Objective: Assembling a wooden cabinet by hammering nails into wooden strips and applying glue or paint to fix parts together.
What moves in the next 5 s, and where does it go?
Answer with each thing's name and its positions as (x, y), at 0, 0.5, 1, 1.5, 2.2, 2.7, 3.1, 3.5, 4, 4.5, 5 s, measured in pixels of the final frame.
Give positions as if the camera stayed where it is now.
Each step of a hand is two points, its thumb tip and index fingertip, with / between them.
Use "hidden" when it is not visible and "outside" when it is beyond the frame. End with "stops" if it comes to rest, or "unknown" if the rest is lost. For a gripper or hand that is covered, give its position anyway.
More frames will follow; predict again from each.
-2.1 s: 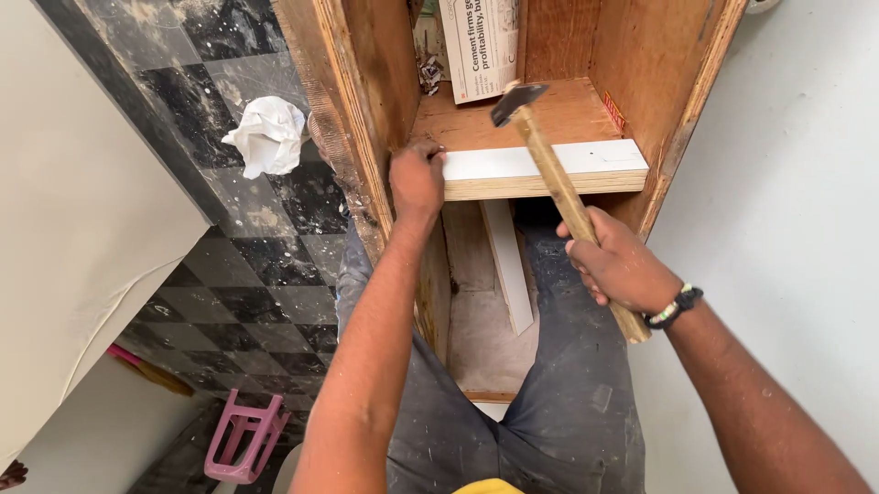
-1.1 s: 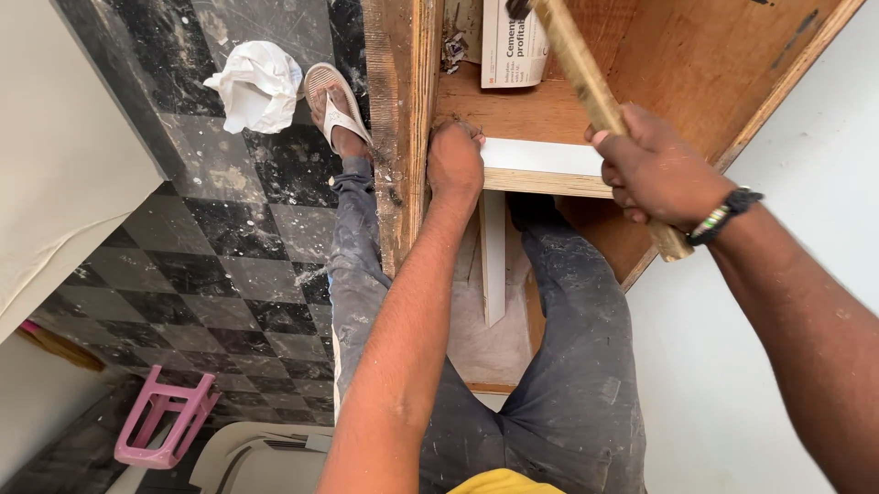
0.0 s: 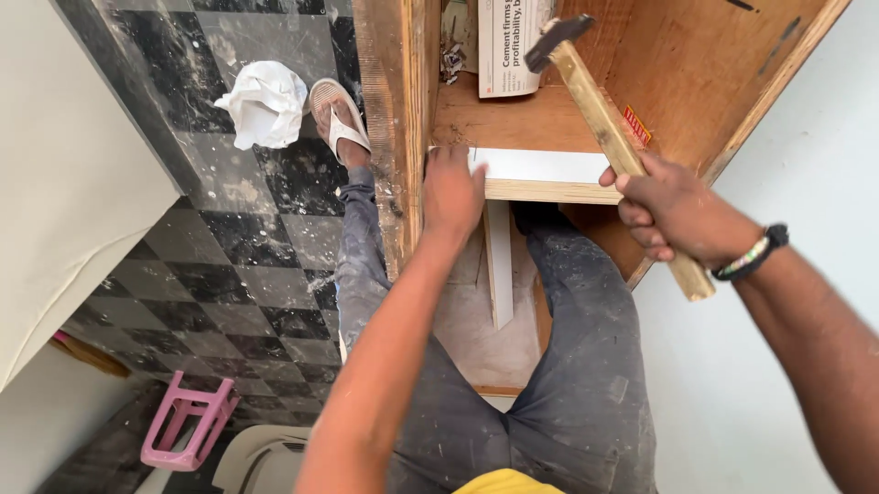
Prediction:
wooden-handled hammer: (618, 148) (582, 190) (586, 120) (644, 58) (579, 185) (579, 107) (590, 116) (547, 161) (487, 184) (488, 199) (503, 205)
left hand: (483, 168)/(469, 159) (466, 147)/(468, 162) (444, 151)/(459, 160) (444, 155)/(453, 163) (447, 159)/(457, 171) (439, 152)/(446, 165) (441, 154)/(446, 166) (438, 164)/(451, 170) (434, 163)/(452, 172) (440, 166)/(459, 176) (437, 172)/(452, 171)
right hand: (617, 179)/(606, 188) (588, 228)/(578, 230) (591, 163)/(584, 165) (623, 95)/(621, 103) (576, 201)/(582, 201) (582, 141)/(590, 142) (596, 156)/(604, 165) (563, 198)/(581, 192) (515, 240)/(513, 181) (525, 246)/(518, 193) (534, 242)/(526, 193)

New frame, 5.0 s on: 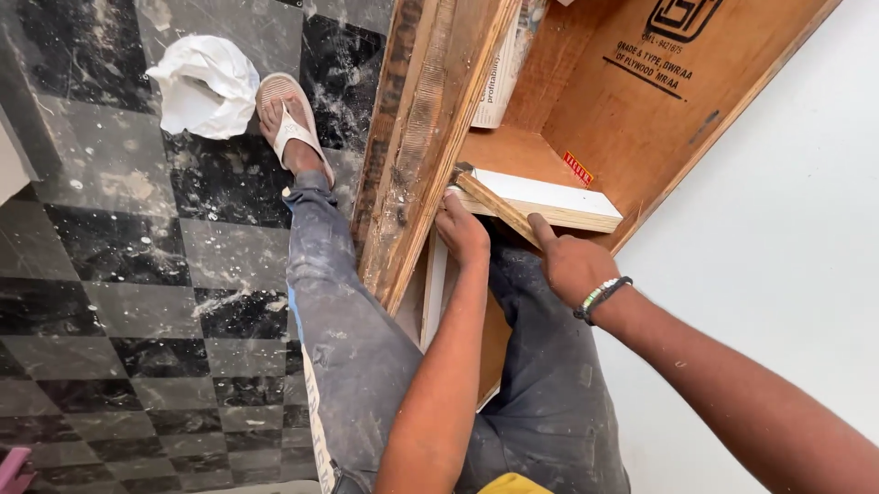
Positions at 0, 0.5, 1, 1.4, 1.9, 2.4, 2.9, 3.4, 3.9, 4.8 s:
wooden-handled hammer: (519, 222) (500, 225) (518, 227) (516, 238) (488, 255) (530, 237) (496, 252) (503, 250) (507, 250) (668, 80)
left hand: (449, 189)/(451, 189) (462, 174)/(440, 194) (452, 167)/(466, 175) (450, 166)/(463, 181) (454, 166)/(459, 198) (445, 171)/(458, 183) (446, 163)/(450, 192) (451, 156)/(456, 183) (477, 156)/(466, 179) (442, 197)/(446, 201)
right hand: (550, 255)/(540, 213) (510, 272)/(522, 227) (544, 269)/(539, 219) (532, 279)/(535, 228) (483, 295)/(490, 252) (540, 265)/(527, 227) (497, 283)/(494, 247) (507, 280)/(501, 244) (512, 273)/(493, 260) (666, 84)/(647, 108)

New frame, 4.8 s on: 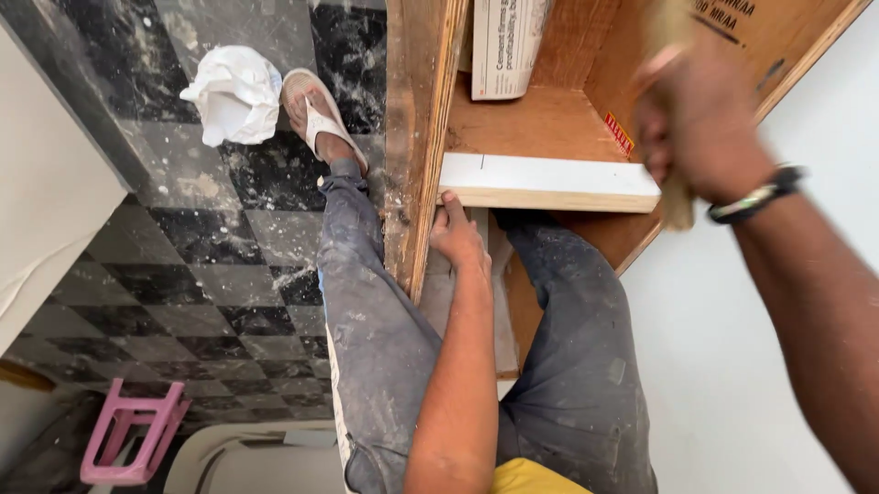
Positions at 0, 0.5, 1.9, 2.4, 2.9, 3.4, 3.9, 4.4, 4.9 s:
wooden-handled hammer: (669, 62) (623, 62) (598, 138) (678, 47) (734, 40) (597, 188) (652, 86) (670, 210) (581, 321)
left hand: (448, 192)/(457, 192) (446, 192)/(454, 191) (449, 186)/(443, 204) (448, 178)/(440, 189) (453, 180)/(441, 189) (450, 183)/(441, 197) (453, 183)/(444, 197) (466, 194)/(469, 214) (531, 208)/(540, 154)
right hand: (661, 71)/(647, 97) (620, 102)/(630, 114) (635, 95)/(633, 108) (682, 70)/(660, 97) (736, 79)/(698, 100) (656, 129)/(647, 141) (637, 130)/(643, 167) (669, 219)/(652, 252) (576, 338)/(550, 345)

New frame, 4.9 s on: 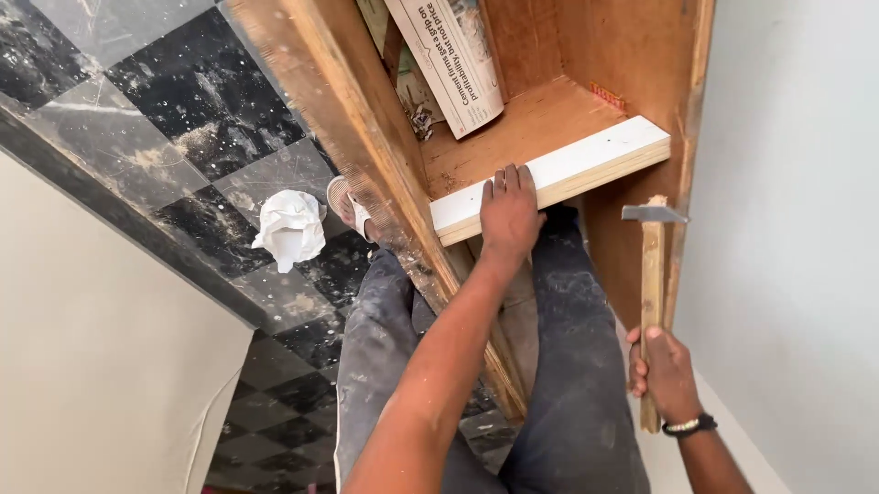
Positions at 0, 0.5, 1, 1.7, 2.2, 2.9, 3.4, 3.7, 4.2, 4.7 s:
wooden-handled hammer: (652, 302) (644, 264) (660, 261) (660, 236) (629, 283) (710, 252) (628, 313) (607, 326) (680, 224) (716, 230)
small metal nail: hidden hidden hidden hidden hidden hidden hidden hidden (517, 186) (518, 156)
left hand: (542, 212)/(521, 161) (534, 210)/(520, 160) (528, 208)/(526, 155) (531, 209)/(519, 161) (437, 291)/(429, 278) (306, 219)/(302, 219) (288, 237)/(290, 238) (309, 260)/(313, 270) (525, 202)/(519, 193) (521, 161)/(515, 161)
right hand: (654, 323)/(631, 340) (648, 288)/(640, 293) (653, 274)/(658, 271) (632, 261)/(628, 265) (605, 317)/(601, 322) (677, 277)/(678, 288) (619, 346)/(616, 357) (603, 346)/(595, 353) (680, 251)/(675, 256) (721, 255)/(706, 255)

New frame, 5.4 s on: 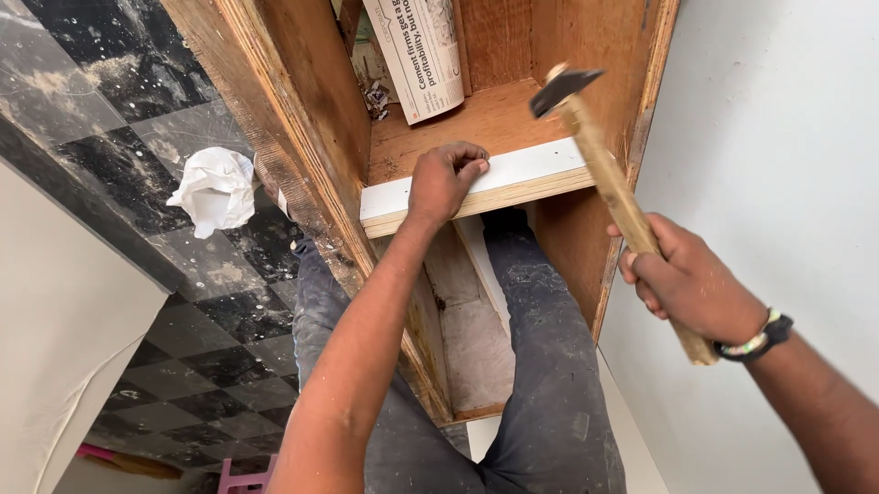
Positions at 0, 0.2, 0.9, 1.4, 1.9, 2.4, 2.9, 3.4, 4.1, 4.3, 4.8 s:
wooden-handled hammer: (621, 206) (599, 184) (591, 145) (587, 161) (572, 115) (573, 206) (646, 81) outside (611, 61) (655, 112) (581, 201)
left hand: (487, 166)/(482, 161) (486, 166)/(481, 166) (482, 169)/(479, 170) (485, 191)/(466, 164) (432, 212)/(431, 168) (432, 206)/(429, 165) (437, 207)/(434, 170) (433, 207)/(432, 168) (436, 199)/(432, 163) (435, 202)/(434, 165) (434, 204)/(429, 158)
right hand: (627, 252)/(612, 236) (602, 229)/(602, 225) (586, 174)/(608, 197) (577, 187)/(603, 211) (594, 160)/(602, 160) (573, 158)/(594, 180) (652, 122)/(656, 142) (653, 38)/(668, 91) (632, 91)/(648, 137) (686, 59)/(666, 106) (597, 167)/(615, 158)

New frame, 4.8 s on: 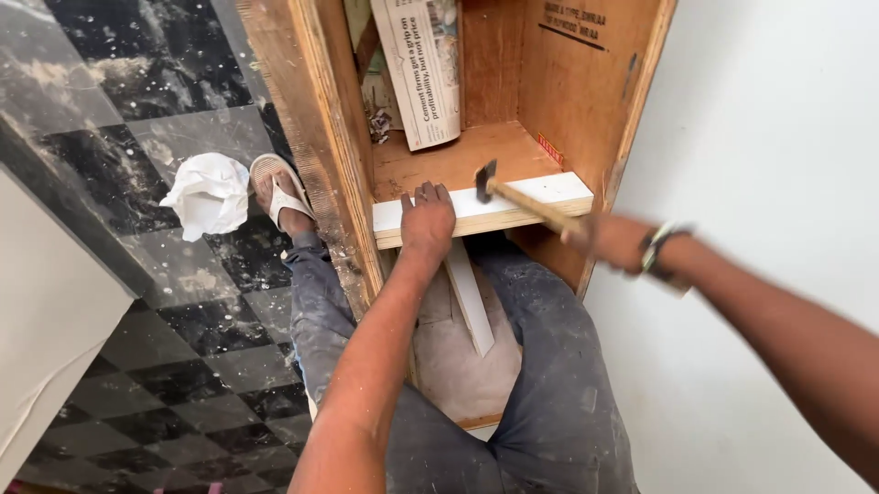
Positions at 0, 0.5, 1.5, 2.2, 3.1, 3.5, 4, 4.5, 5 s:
wooden-handled hammer: (570, 226) (611, 104) (516, 291) (22, 337) outside outside outside hidden hidden
left hand: (434, 222)/(433, 182) (436, 220)/(432, 176) (446, 260)/(428, 223) (43, 317)/(61, 318) unknown
right hand: (585, 200)/(598, 194) (611, 121)/(616, 153) (496, 315)/(511, 311) (230, 476)/(249, 421) (217, 389)/(136, 301) (274, 220)/(232, 222) outside unknown

